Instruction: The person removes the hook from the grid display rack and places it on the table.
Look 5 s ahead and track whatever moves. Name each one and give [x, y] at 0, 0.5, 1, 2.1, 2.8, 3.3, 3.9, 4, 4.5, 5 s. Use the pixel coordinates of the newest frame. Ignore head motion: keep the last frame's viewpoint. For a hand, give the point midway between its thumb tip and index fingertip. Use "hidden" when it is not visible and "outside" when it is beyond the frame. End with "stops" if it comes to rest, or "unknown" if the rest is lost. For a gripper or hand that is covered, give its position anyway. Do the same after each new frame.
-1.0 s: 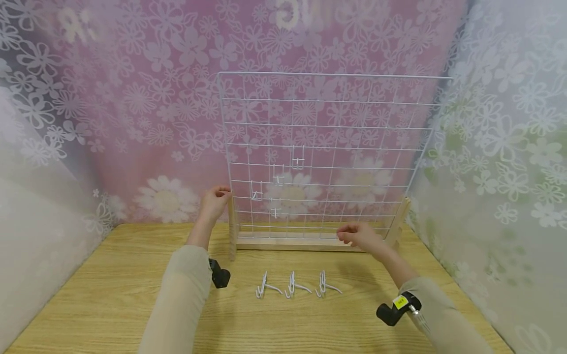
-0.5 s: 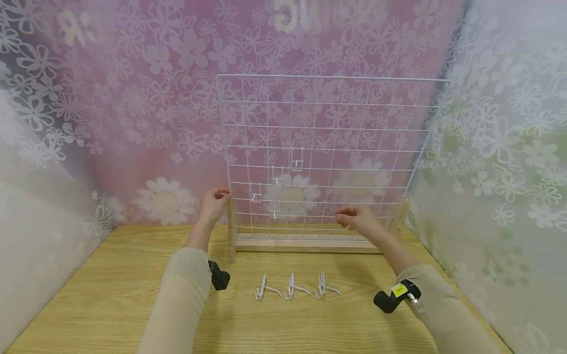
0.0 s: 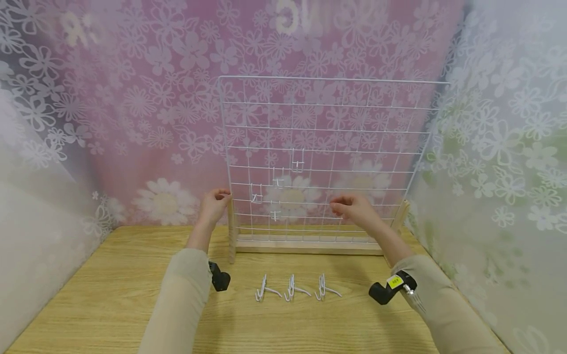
white metal hook: [298, 162] [298, 162] [298, 162] [298, 163] [297, 163] [300, 159] [310, 160] [312, 161] [321, 169] [331, 180]
right hand: [336, 203] [326, 186] [317, 171] [302, 159] [300, 160] [303, 157] [311, 157] [313, 159] [323, 168] [333, 179]

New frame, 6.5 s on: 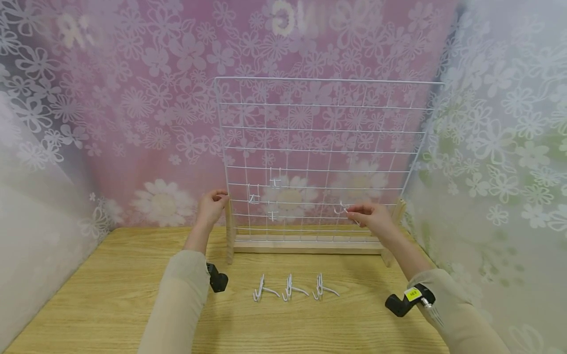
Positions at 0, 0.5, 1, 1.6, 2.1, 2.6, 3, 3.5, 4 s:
white metal hook: [345, 210] [347, 223] [348, 235] [350, 250] [348, 264] [346, 277] [347, 284] stops
right hand: [353, 212] [357, 223] [358, 236] [361, 250] [359, 264] [357, 276] [356, 281] [356, 286] [355, 286]

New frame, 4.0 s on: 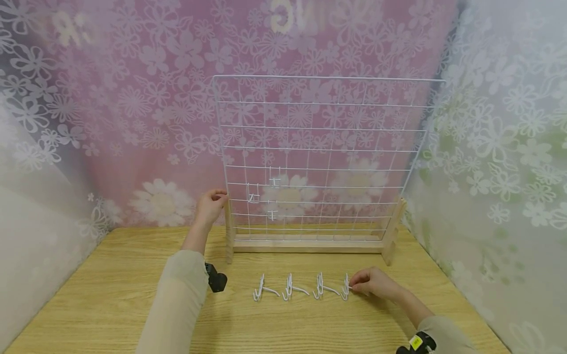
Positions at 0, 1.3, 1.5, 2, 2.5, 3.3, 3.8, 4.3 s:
right hand: [355, 285] [352, 247] [348, 239] [335, 223] [319, 212] [306, 193] [294, 180] [282, 176]

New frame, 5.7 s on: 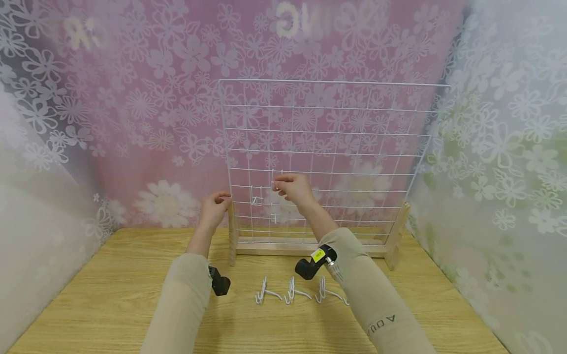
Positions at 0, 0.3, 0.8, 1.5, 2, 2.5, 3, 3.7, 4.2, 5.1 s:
white metal hook: [276, 183] [278, 181] [284, 183] [303, 207] [306, 228] [301, 248] [293, 267] [281, 297] [276, 313] [274, 317]
right hand: [281, 181] [282, 179] [289, 181] [310, 211] [314, 230] [311, 252] [304, 272] [292, 300] [287, 314] [284, 317]

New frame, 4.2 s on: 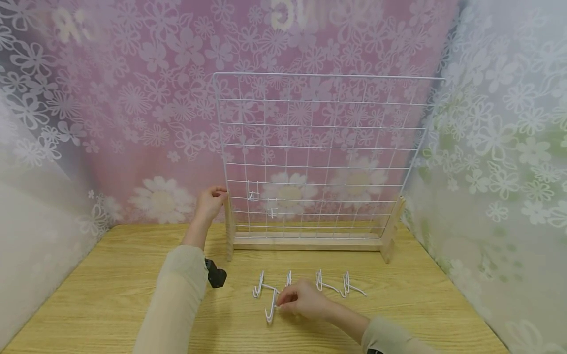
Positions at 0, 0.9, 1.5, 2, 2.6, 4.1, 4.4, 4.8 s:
right hand: [284, 307] [281, 311] [281, 313] [283, 302] [289, 273] [291, 220] [287, 211] [279, 208]

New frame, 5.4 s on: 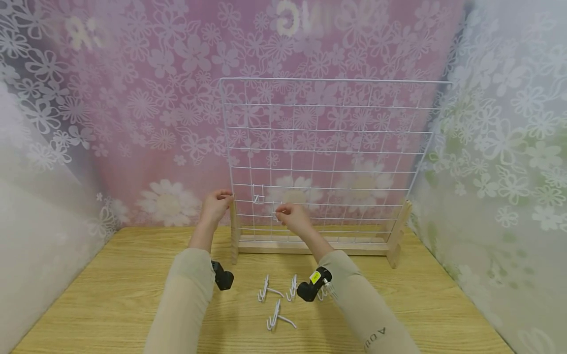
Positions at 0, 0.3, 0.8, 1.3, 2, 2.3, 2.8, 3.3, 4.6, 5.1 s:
white metal hook: [277, 214] [276, 215] [277, 214] [280, 211] [288, 212] [289, 216] [293, 221] [297, 233] [311, 266] [313, 288]
right hand: [282, 212] [281, 213] [281, 214] [284, 211] [293, 214] [295, 220] [300, 227] [307, 239] [323, 272] [325, 291]

